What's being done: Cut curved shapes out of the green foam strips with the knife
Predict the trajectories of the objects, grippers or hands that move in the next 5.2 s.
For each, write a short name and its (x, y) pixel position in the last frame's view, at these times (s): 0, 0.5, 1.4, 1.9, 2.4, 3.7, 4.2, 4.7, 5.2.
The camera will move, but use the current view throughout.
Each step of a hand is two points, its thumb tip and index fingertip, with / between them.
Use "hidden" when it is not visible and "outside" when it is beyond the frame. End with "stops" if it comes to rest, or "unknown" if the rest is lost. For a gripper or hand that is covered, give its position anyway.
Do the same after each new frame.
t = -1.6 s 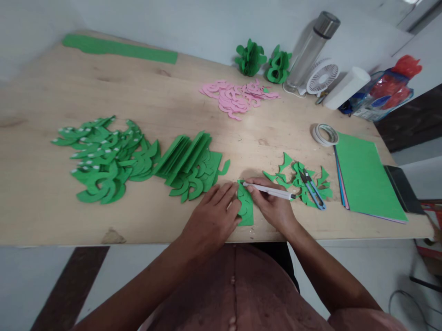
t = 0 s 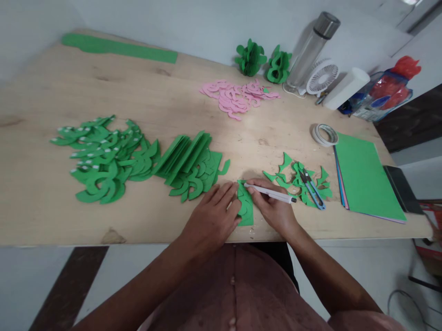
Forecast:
white pen with black end: (271, 192) (272, 196) (276, 198) (269, 215) (267, 218) (273, 199) stops
right hand: (249, 189)/(244, 186) (251, 192)/(245, 188) (253, 193)/(247, 187) (251, 203)/(241, 191) (250, 203)/(239, 190) (253, 192)/(248, 188) stops

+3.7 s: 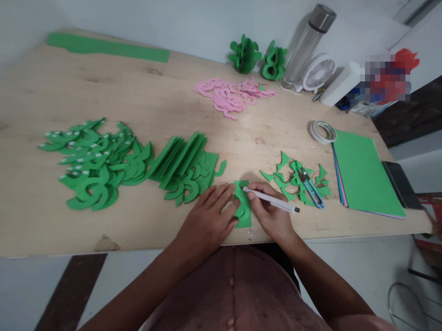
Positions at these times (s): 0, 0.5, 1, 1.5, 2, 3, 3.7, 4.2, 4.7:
white pen with black end: (271, 200) (272, 199) (271, 198) (271, 200) (272, 201) (273, 201) (273, 203) (276, 207) (277, 211)
right hand: (250, 193)/(245, 189) (251, 192)/(246, 191) (251, 192)/(247, 191) (251, 193)/(247, 192) (252, 194)/(248, 193) (252, 194)/(247, 192) (252, 196)/(248, 195) (254, 198)/(250, 198) (255, 203)/(251, 202)

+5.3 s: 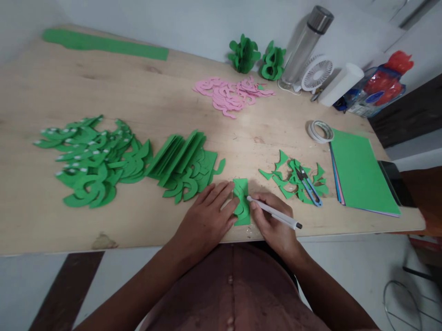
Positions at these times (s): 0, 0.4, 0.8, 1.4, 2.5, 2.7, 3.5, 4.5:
white pen with black end: (274, 212) (274, 213) (274, 213) (276, 204) stops

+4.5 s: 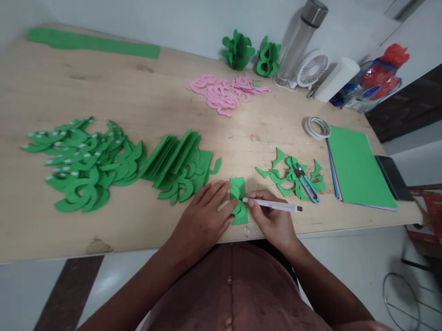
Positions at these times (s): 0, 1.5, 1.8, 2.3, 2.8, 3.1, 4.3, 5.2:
white pen with black end: (273, 204) (273, 205) (275, 208) (277, 212) (278, 214) (278, 217) (277, 227) (285, 231)
right hand: (249, 200)/(247, 201) (250, 201)/(247, 202) (252, 203)/(249, 204) (254, 206)/(251, 207) (255, 207)/(252, 209) (256, 209)/(252, 210) (257, 216)/(251, 216) (260, 219)/(255, 220)

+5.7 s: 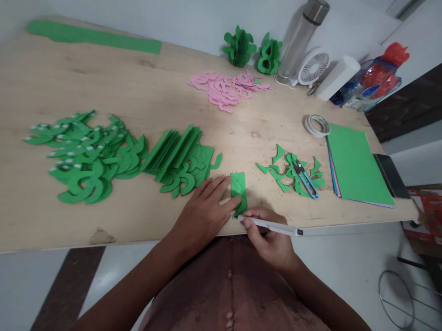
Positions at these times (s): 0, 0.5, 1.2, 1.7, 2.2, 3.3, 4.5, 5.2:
white pen with black end: (270, 224) (266, 227) (271, 225) (276, 223) (278, 221) (281, 214) (269, 232) (266, 233)
right hand: (247, 219)/(242, 221) (244, 220)/(239, 222) (249, 218)/(244, 220) (252, 216)/(248, 219) (255, 215)/(251, 215) (258, 207)/(255, 211) (252, 213)/(241, 202) (250, 212)/(240, 204)

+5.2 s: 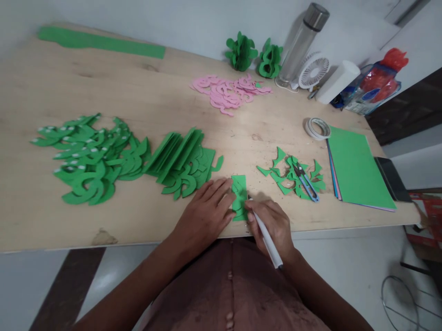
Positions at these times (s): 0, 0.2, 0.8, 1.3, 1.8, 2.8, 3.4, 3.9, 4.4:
white pen with black end: (266, 235) (266, 235) (261, 233) (261, 235) (270, 224) (262, 196) (260, 195) stops
right hand: (251, 215)/(240, 206) (251, 213)/(241, 205) (247, 211)/(240, 204) (247, 211)/(240, 204) (250, 207)/(241, 198) (241, 190)/(236, 188) stops

